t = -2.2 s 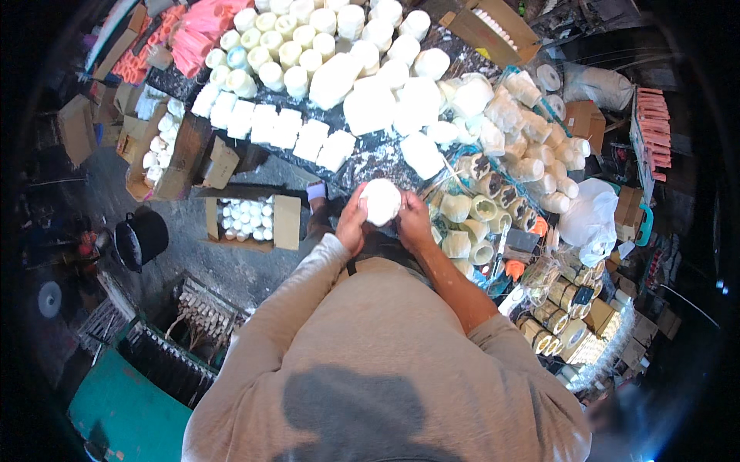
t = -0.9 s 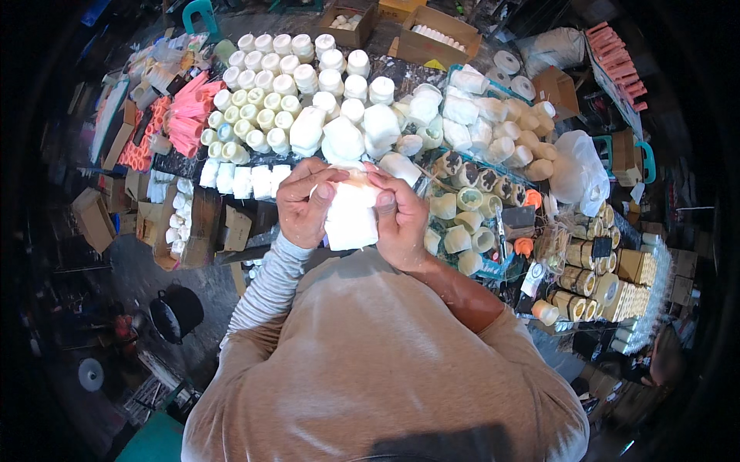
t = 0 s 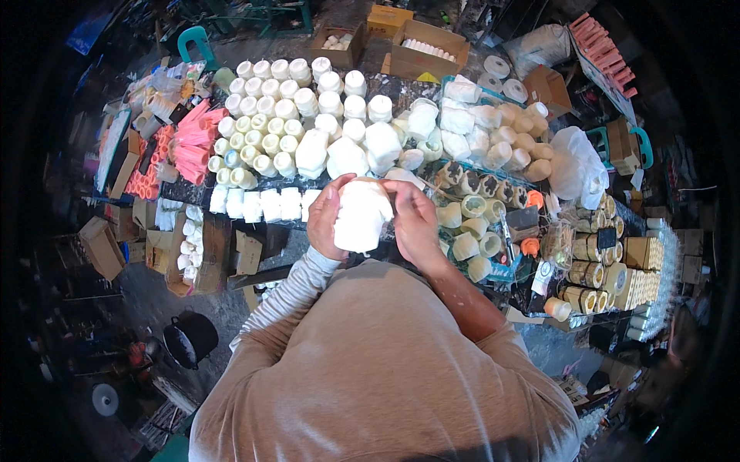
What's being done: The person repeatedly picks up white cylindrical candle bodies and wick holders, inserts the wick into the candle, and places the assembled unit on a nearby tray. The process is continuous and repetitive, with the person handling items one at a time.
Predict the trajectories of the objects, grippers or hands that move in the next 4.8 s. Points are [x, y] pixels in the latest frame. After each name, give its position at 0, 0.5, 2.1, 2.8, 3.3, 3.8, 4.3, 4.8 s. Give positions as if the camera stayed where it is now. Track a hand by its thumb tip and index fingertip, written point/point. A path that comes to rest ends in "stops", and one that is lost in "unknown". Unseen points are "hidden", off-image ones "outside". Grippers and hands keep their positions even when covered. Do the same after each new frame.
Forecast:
white flexible candle mold: [365, 191] [376, 198] [353, 185] [324, 216] [296, 265] [324, 240] [392, 211] [446, 199]
white textured candle: [358, 226] [388, 234] [363, 231] [422, 221] [369, 220] [363, 209] [376, 210] [376, 210]
left hand: [334, 187]/[359, 179] [329, 180]/[362, 184] [329, 148]/[351, 182] [313, 215]/[320, 205] [292, 264]/[292, 257] [321, 242]/[322, 229] [380, 213]/[379, 201] [434, 213]/[430, 194]
right hand: [395, 192]/[382, 188] [402, 216]/[400, 190] [352, 238]/[364, 198] [416, 223]/[423, 210] [362, 217]/[367, 214] [358, 214]/[369, 199] [396, 231]/[394, 214] [436, 210]/[448, 189]

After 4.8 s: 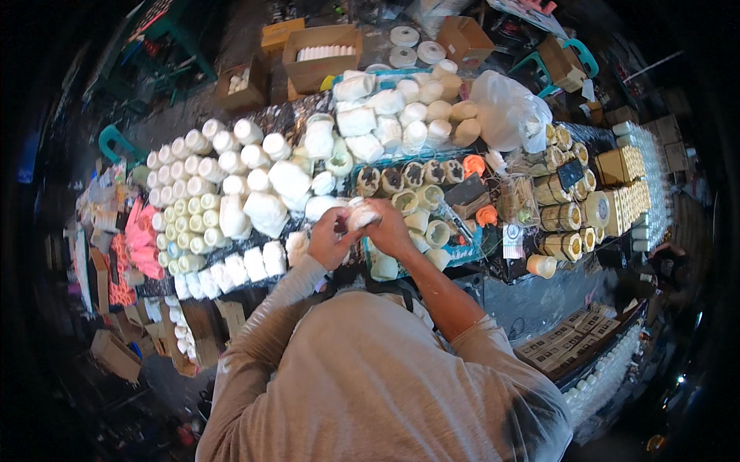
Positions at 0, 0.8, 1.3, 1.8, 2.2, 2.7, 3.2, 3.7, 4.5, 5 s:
white flexible candle mold: [362, 216] [365, 213] [376, 187] [381, 137] [388, 69] [390, 81] stops
left hand: [358, 233]/[347, 216] [358, 210]/[360, 201] [364, 189]/[371, 175] [363, 194]/[372, 173] [322, 279]/[318, 268] [317, 307]/[311, 299] [317, 311]/[310, 304] [307, 292]/[306, 281] [268, 298]/[267, 293] [303, 295]/[304, 286]
right hand: [360, 228]/[364, 202] [381, 226]/[370, 197] [377, 202]/[383, 167] [385, 142]/[395, 127] [392, 71]/[391, 57] [396, 91]/[407, 86] [398, 105]/[404, 96] [410, 280]/[417, 272] [388, 366]/[387, 370] [391, 371]/[387, 375]

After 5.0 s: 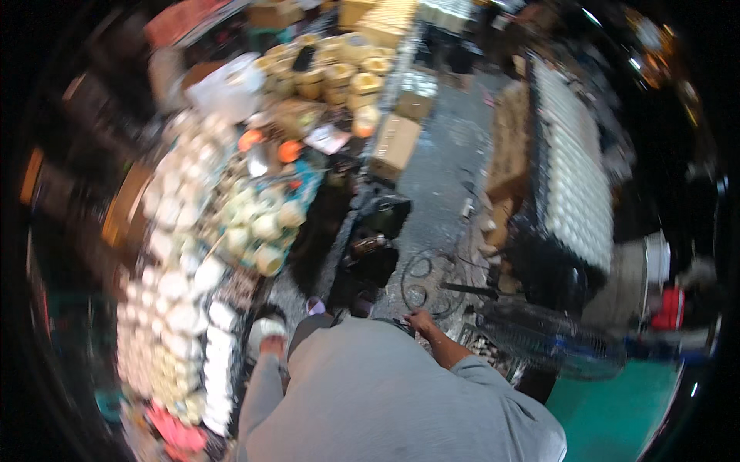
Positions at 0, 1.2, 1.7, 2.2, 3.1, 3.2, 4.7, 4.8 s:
white textured candle: [223, 316] [223, 316] [223, 316] [225, 320] [214, 392] [214, 392] [213, 399] [213, 399]
white flexible candle mold: hidden [208, 158] [197, 174] [239, 286] [247, 288] [247, 290] [231, 301] [233, 299]
left hand: [285, 343]/[281, 338] [316, 393]/[318, 395] [276, 361]/[264, 364] [228, 300]/[223, 302] [222, 385]/[207, 398] [221, 386]/[207, 399] [239, 314]/[236, 315] [235, 303]/[235, 307]
right hand: [402, 315]/[406, 321] [202, 179]/[205, 161] [201, 178]/[193, 157] [243, 290]/[233, 274] [258, 293]/[233, 278] [256, 293]/[230, 282] [232, 297]/[230, 286] [232, 294]/[233, 286]

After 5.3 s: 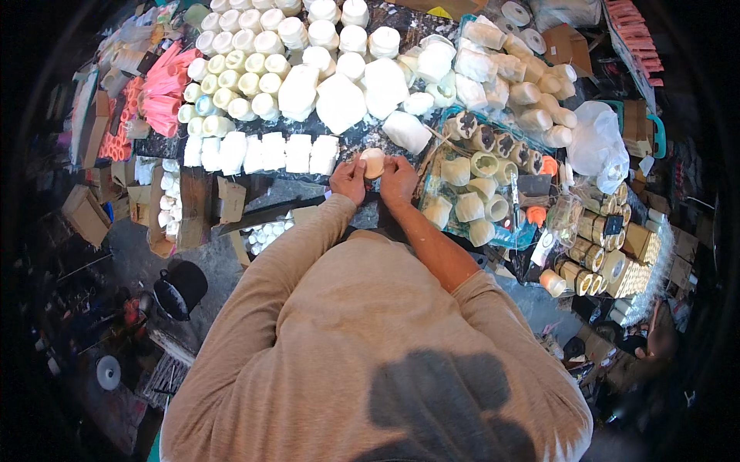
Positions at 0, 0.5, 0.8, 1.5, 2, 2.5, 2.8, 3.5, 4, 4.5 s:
white flexible candle mold: [371, 163] [370, 162] [369, 163] [373, 170] [374, 167] [380, 151] [387, 126] [394, 103] [397, 108] [411, 114]
white textured candle: hidden hidden hidden [373, 162] [373, 159] [382, 146] [383, 140] [399, 121] [391, 132] [411, 149]
left hand: [362, 162]/[361, 157] [356, 161]/[354, 161] [357, 168]/[351, 173] [356, 166]/[359, 165] [360, 159]/[359, 160] [362, 139]/[364, 141] [359, 115]/[372, 113] [358, 90]/[373, 105] [362, 97]/[386, 94] [375, 91]/[395, 93]
right hand: [387, 157]/[388, 160] [382, 163]/[384, 161] [382, 176]/[385, 172] [389, 160]/[391, 164] [387, 159]/[379, 161] [395, 148]/[396, 155] [404, 129]/[404, 128] [416, 100]/[407, 100] [424, 108]/[414, 111] [443, 110]/[417, 106]

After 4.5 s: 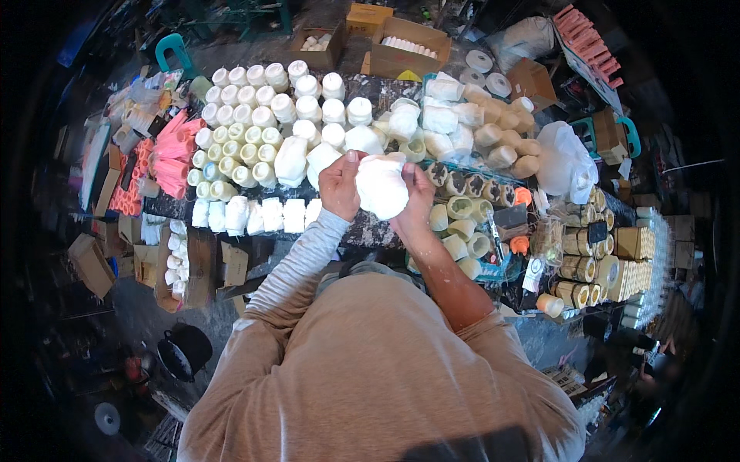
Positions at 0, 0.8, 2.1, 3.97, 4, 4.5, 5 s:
white flexible candle mold: [383, 169] [408, 153] [344, 144] [291, 244] [297, 241] [381, 229] [377, 209]
white textured candle: [384, 196] [436, 163] [404, 225] [261, 212] stops
left hand: [351, 153]/[368, 153] [383, 131]/[400, 146] [354, 127]/[339, 130] [269, 230]/[283, 228] [280, 226]/[291, 225] [376, 237]/[373, 229] [363, 213]/[365, 205]
right hand: [407, 161]/[387, 162] [445, 142]/[427, 136] [407, 246]/[396, 206] [284, 243]/[281, 233] [292, 242]/[288, 229] [385, 230]/[394, 228] [374, 229]/[383, 215]

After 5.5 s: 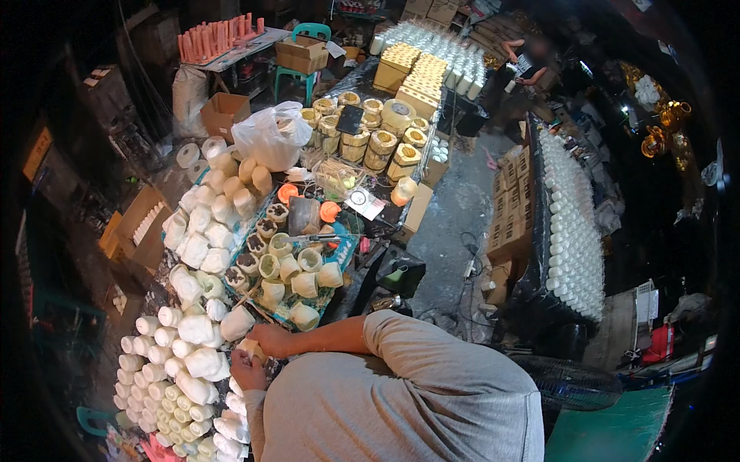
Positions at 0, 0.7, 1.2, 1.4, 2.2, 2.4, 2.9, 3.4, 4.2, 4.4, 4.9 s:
white flexible candle mold: [250, 350] [235, 359] [238, 356] [238, 354] [237, 354] [238, 359] [245, 364] [248, 352] [257, 347] [250, 353] [231, 299]
left hand: [250, 359]/[245, 356] [229, 360]/[221, 353] [248, 355]/[228, 346] [249, 358]/[231, 345] [224, 357]/[225, 348] [217, 358]/[227, 352] [232, 361]/[237, 350] [236, 358]/[240, 347] [254, 352]/[248, 349] [248, 353]/[245, 349] [230, 350]/[238, 349]
right hand: [262, 343]/[251, 337] [256, 349]/[252, 342] [261, 372]/[243, 346] [263, 372]/[242, 347] [256, 365]/[239, 341] [251, 370]/[236, 352] [260, 369]/[241, 358] [243, 348]/[242, 336] [243, 332]/[255, 329] [249, 358]/[227, 330] [241, 305]/[230, 284]

